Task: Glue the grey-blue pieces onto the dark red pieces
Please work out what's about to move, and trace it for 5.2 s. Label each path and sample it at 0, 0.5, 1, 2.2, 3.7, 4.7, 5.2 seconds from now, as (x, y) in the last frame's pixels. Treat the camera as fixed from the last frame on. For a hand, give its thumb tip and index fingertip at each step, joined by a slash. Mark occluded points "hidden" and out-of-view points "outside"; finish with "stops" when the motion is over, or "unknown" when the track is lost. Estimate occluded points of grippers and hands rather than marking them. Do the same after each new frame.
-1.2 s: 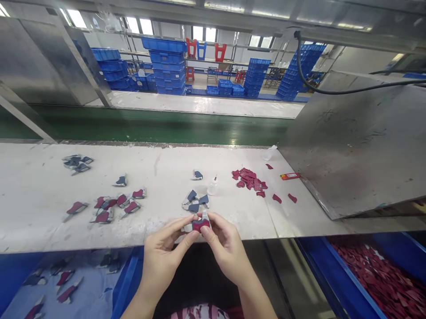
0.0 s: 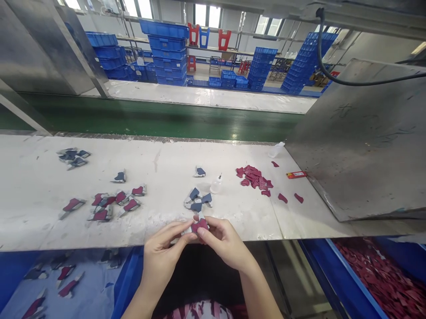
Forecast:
small grey-blue toy shoe with red panel: (198, 226) (194, 223) (154, 201) stops
small grey-blue toy shoe: (196, 207) (196, 207) (196, 207) (204, 212) stops
clear plastic glue bottle: (216, 186) (216, 186) (216, 186) (233, 218) (235, 218) (226, 216) (228, 217)
left hand: (193, 233)/(193, 224) (187, 229)/(187, 222) (161, 210)/(162, 204) (199, 217)/(199, 212) stops
right hand: (199, 227)/(190, 232) (205, 218)/(193, 223) (211, 201)/(209, 192) (224, 213)/(224, 209) (228, 213)/(226, 212) (219, 211)/(216, 211) (223, 211)/(220, 218)

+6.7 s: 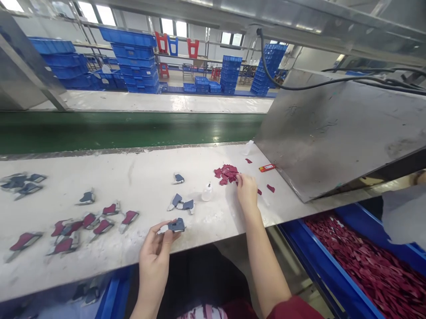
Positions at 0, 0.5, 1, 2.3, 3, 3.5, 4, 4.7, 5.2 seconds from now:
small grey-blue toy shoe: (175, 226) (182, 231) (187, 233) (184, 236) (181, 238) (186, 235) (185, 236) (186, 241) (187, 234)
dark red flat piece: hidden (213, 217) (190, 236) (187, 240) (184, 244) (186, 239) (188, 235) (185, 238) (190, 235)
left hand: (171, 229)/(170, 224) (178, 234)/(177, 226) (183, 240)/(183, 229) (181, 242)/(179, 233) (174, 243)/(175, 235) (180, 244)/(184, 236) (185, 240)/(187, 230) (184, 243)/(188, 235) (183, 237)/(183, 225)
right hand: (238, 176)/(234, 177) (213, 217)/(208, 215) (193, 237)/(194, 235) (191, 239)/(184, 230) (184, 243)/(181, 231) (187, 235)/(182, 234) (190, 231)/(186, 233) (192, 238)/(186, 239) (193, 238)/(197, 214)

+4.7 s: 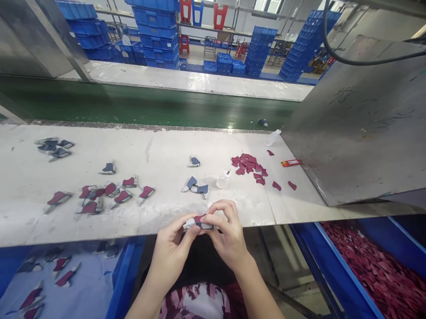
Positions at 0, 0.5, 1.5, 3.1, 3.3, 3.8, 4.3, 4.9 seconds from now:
small grey-blue toy shoe: (199, 223) (200, 216) (152, 196) hidden (125, 189) stops
clear plastic glue bottle: (224, 180) (224, 180) (224, 180) hidden (243, 201) (234, 208) (228, 210) (227, 210)
dark red flat piece: (198, 220) (203, 218) (155, 197) hidden (125, 189) stops
small grey-blue toy shoe: (262, 122) (262, 122) (262, 122) (235, 127) (211, 187) (201, 202) (197, 196) (196, 197)
left hand: (198, 225)/(202, 218) (197, 219)/(196, 207) (147, 196)/(149, 192) (195, 153)/(195, 152) (186, 201)/(188, 198) (195, 211)/(192, 208) stops
right hand: (206, 221)/(200, 222) (207, 222)/(214, 199) (210, 209)/(209, 195) unknown

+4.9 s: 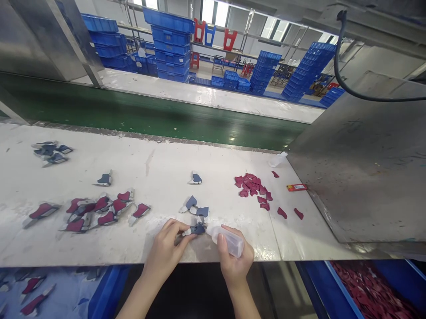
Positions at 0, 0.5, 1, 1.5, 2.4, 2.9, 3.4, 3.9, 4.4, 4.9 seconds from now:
clear plastic glue bottle: (229, 241) (232, 244) (232, 245) (223, 240) (226, 243) (242, 225) (220, 202) stops
small grey-blue toy shoe: (197, 229) (196, 229) (196, 230) (194, 231) (197, 232) (197, 231) (194, 228) (186, 236) (202, 248) (202, 248)
dark red flat piece: hidden hidden hidden hidden hidden hidden hidden (254, 188) (204, 243) (201, 241)
left hand: (192, 233)/(188, 234) (193, 233)/(189, 233) (191, 232)/(188, 233) (191, 233)/(189, 233) (192, 233)/(188, 234) (192, 232)/(187, 231) (189, 229)/(182, 224) (183, 229)/(177, 221) (195, 244)/(193, 225) (196, 248)/(194, 229)
right hand: (220, 235)/(221, 230) (225, 236)/(224, 233) (225, 236)/(223, 235) (214, 233)/(215, 231) (221, 233)/(218, 238) (234, 218)/(236, 217) (227, 208)/(232, 192) (254, 190)/(248, 192) (209, 244)/(208, 238) (207, 242)/(205, 238)

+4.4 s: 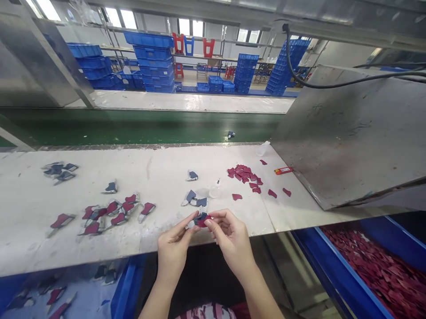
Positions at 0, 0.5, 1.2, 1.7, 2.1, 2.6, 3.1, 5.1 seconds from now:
small grey-blue toy shoe: (231, 135) (231, 135) (231, 135) (231, 135) (231, 135) (231, 135) (231, 135) (181, 124)
left hand: (197, 225)/(194, 212) (198, 229)/(195, 216) (201, 228)/(198, 216) (203, 226)/(194, 209) (206, 229)/(198, 212) (204, 229)/(204, 222) (198, 225)/(198, 223) (185, 131)/(182, 129)

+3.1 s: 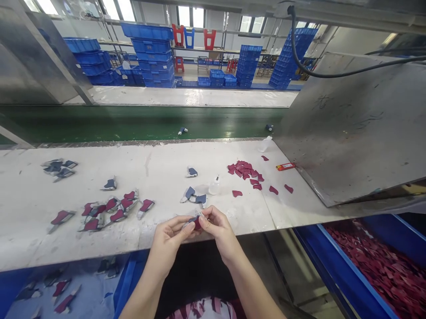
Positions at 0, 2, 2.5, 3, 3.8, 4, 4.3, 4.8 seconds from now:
clear plastic glue bottle: (214, 187) hidden hidden hidden (249, 217) (238, 217) (228, 223) (228, 221)
small grey-blue toy shoe: (195, 222) hidden hidden (124, 177) stops
dark red flat piece: (198, 224) hidden hidden (124, 176) stops
small grey-blue toy shoe: (183, 131) (179, 120) hidden hidden (198, 185) stops
small grey-blue toy shoe: (269, 128) (269, 128) (244, 149) (226, 165) (197, 220) (198, 219) (201, 216) (201, 216)
left hand: (196, 222)/(197, 220) (185, 126)/(181, 125) unknown

